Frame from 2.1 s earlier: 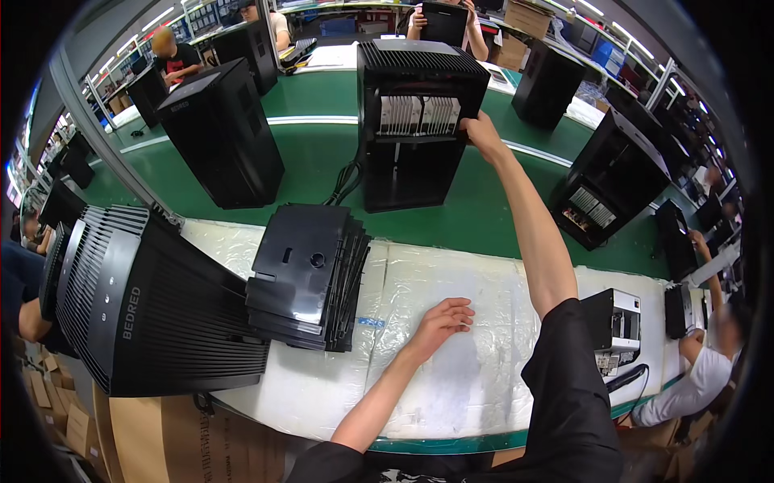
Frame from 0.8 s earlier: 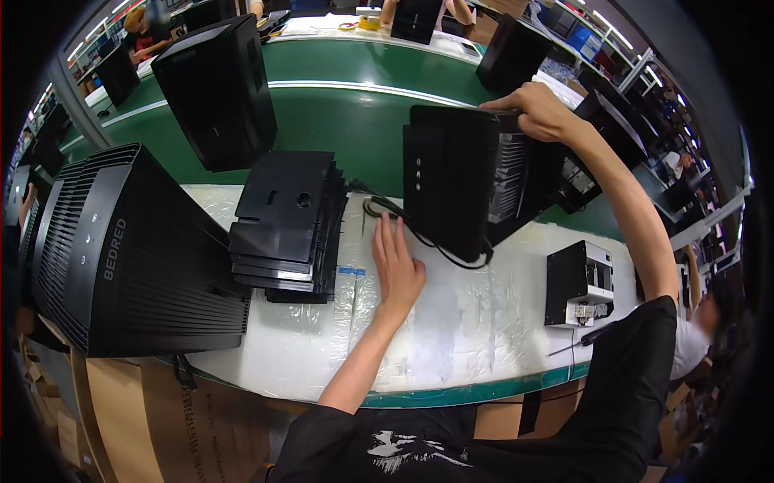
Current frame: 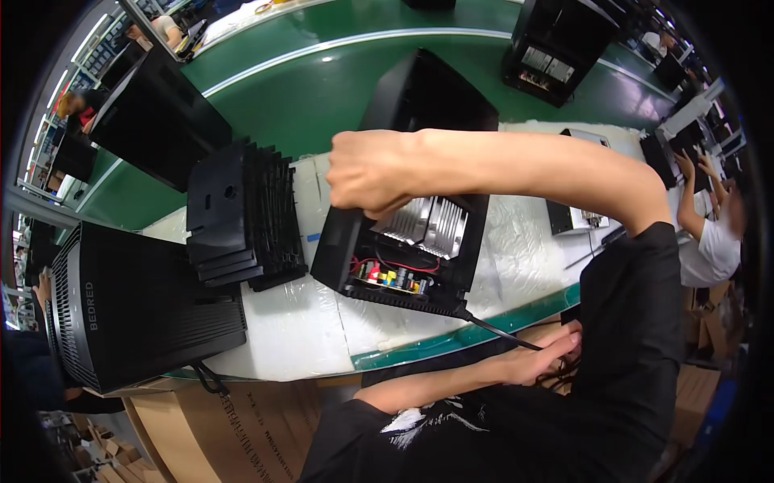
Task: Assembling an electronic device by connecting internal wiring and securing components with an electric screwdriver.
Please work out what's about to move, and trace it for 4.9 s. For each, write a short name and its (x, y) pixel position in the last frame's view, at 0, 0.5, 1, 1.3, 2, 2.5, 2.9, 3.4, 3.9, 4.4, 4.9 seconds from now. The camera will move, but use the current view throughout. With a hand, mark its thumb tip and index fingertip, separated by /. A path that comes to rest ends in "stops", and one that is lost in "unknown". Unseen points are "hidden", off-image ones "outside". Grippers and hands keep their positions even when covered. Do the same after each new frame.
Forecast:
black appliance housing: (409, 193) (403, 209) stops
black power cord: (522, 342) (503, 341) (497, 327) (481, 319) (502, 299) (510, 306) (537, 273) (589, 161) (545, 336) (525, 328) (490, 291)
left hand: (572, 335)/(580, 335) (567, 350)/(583, 318) (515, 349)/(518, 311) (316, 344)/(334, 348) (383, 296)/(367, 258) (477, 303)/(486, 285) (452, 312)/(459, 293) (489, 255)/(491, 242) (496, 302)/(500, 291) (505, 291)/(494, 277) (484, 287)/(476, 281)
right hand: (378, 199)/(379, 189) (329, 283)/(311, 276) (477, 337)/(484, 331) (478, 320)/(481, 328) (508, 300)/(512, 300) (506, 344)/(514, 297) (554, 286)/(570, 243) (562, 119)/(571, 89) (552, 366)/(560, 326) (517, 285)/(524, 302) (497, 288)/(503, 295)

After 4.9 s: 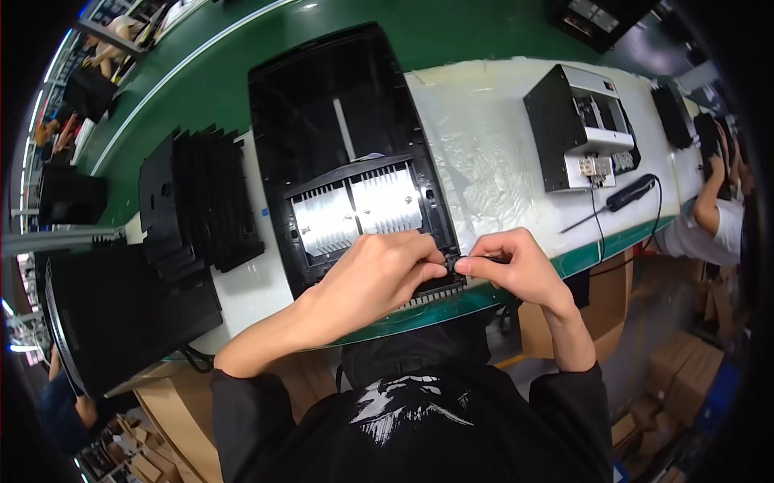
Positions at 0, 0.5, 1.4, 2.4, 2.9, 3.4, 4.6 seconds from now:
black appliance housing: (353, 169) (353, 169) (353, 169) (399, 181) (388, 199) stops
black power cord: (466, 262) (461, 268) (480, 285) (527, 305) (522, 304) hidden (526, 306)
black plastic panel: (160, 193) (160, 193) (160, 193) (160, 193) (168, 191) (354, 127) (391, 155)
left hand: (440, 270)/(431, 262) (436, 276)/(429, 269) (437, 267)/(428, 262) (347, 281)/(317, 219) (186, 182)/(140, 171) (395, 304)/(211, 107) (338, 216)/(319, 160)
right hand: (463, 267)/(473, 274) (464, 272)/(471, 277) (469, 253)/(477, 271) (525, 280)/(519, 292) (522, 253)/(521, 269) (412, 334)/(422, 221) (474, 150)/(462, 122)

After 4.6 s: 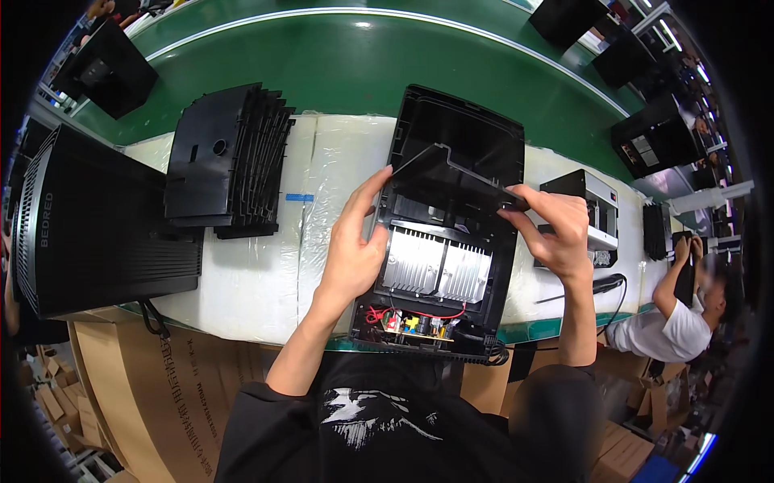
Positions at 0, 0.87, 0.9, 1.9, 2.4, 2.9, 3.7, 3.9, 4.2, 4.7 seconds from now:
black appliance housing: (445, 229) (445, 229) (445, 229) (445, 229) (456, 218) (469, 227) (451, 235) (457, 230) (479, 218) (478, 226)
black electric screwdriver: (607, 284) (607, 284) (607, 284) (607, 284) (601, 290) (633, 334) (661, 327) (670, 276) (650, 217) (640, 261)
left hand: (378, 226)/(383, 171) (378, 228)/(383, 175) (378, 227)/(383, 173) (371, 232)/(370, 175) (386, 233)/(386, 177) (365, 234)/(367, 173) (339, 257)/(340, 243) (346, 256)/(345, 247) (374, 220)/(373, 216) (376, 219)/(380, 210)
right hand: (514, 214)/(518, 191) (500, 212)/(497, 188) (494, 212)/(492, 190) (542, 237)/(547, 208) (604, 286)/(596, 300) (639, 328)/(638, 325) (671, 363)/(660, 307) (694, 288)/(670, 258) (679, 200)/(673, 194) unknown

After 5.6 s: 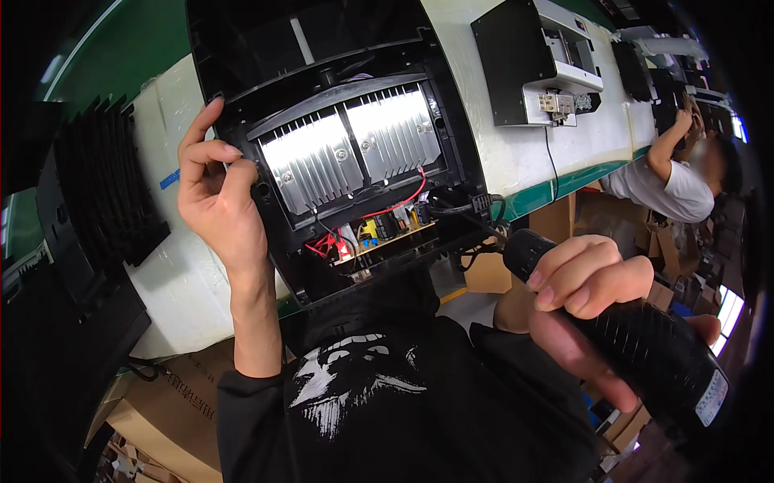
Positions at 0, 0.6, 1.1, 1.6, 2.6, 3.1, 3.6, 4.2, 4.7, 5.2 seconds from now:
black appliance housing: (339, 121) (346, 119) (337, 109) (348, 96) (340, 117) (338, 122) (333, 124) (319, 121) (328, 110) (338, 136)
black electric screwdriver: (617, 326) (613, 294) (709, 301) (694, 205) (678, 384) (502, 432) (447, 413) (399, 423) (551, 444) (710, 254)
left hand: (242, 162)/(235, 156) (246, 161)/(237, 155) (241, 163)/(231, 155) (235, 166)/(229, 157) (260, 148)/(254, 144) (265, 142)/(265, 138) (264, 152)/(267, 141) (261, 157)/(252, 137) (259, 153)/(257, 106) (244, 200)/(229, 151)
right hand: (638, 413)/(668, 277) (606, 381)/(644, 226) (718, 387)/(734, 312) (713, 258)/(693, 171) unknown

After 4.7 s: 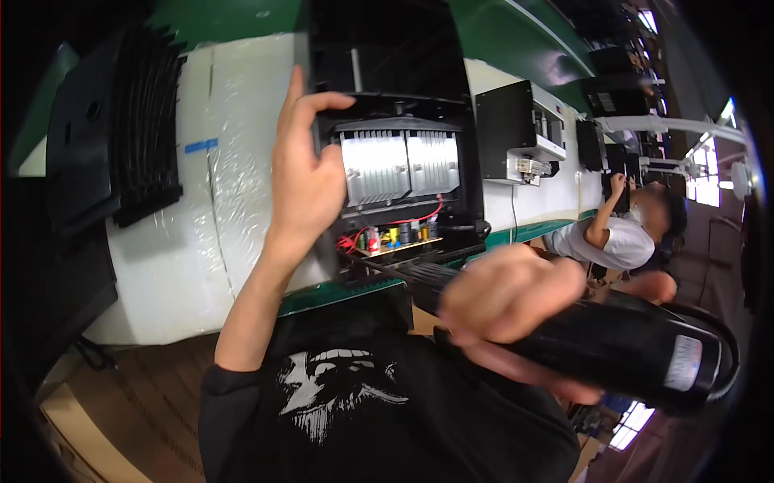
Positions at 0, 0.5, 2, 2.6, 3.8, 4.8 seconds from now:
black appliance housing: (393, 130) (383, 154) (374, 203) (374, 200) (370, 202) (377, 193)
black electric screwdriver: (580, 338) (647, 269) (663, 258) (612, 190) (580, 205) (631, 272)
left hand: (325, 144)/(344, 105) (295, 182)/(299, 132) (292, 252)/(296, 209) (295, 251)/(302, 210) (293, 260)/(291, 214) (303, 251)/(307, 216)
right hand: (614, 395)/(569, 321) (658, 308)/(650, 244) unknown

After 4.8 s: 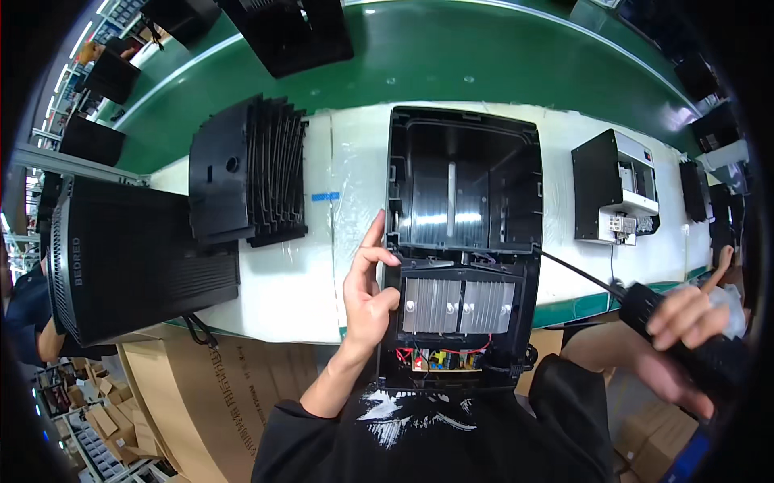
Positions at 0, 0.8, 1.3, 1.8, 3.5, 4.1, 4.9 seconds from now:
black appliance housing: (460, 251) (489, 235) (489, 235) (489, 235) (489, 235) (489, 235) (470, 240)
black electric screwdriver: (683, 338) (689, 335) (691, 381) (688, 371) (680, 398) (688, 390) (715, 332)
black appliance housing: (290, 27) outside outside outside (376, 29) (385, 24) (439, 35)
left hand: (391, 294)/(394, 266) (296, 45)/(275, 61) (273, 26)/(265, 25) (287, 13)/(277, 11) (326, 34)/(328, 38) (336, 52)/(323, 43) (396, 285)/(400, 240)
right hand: (688, 420)/(690, 334) (708, 342)/(717, 296) unknown

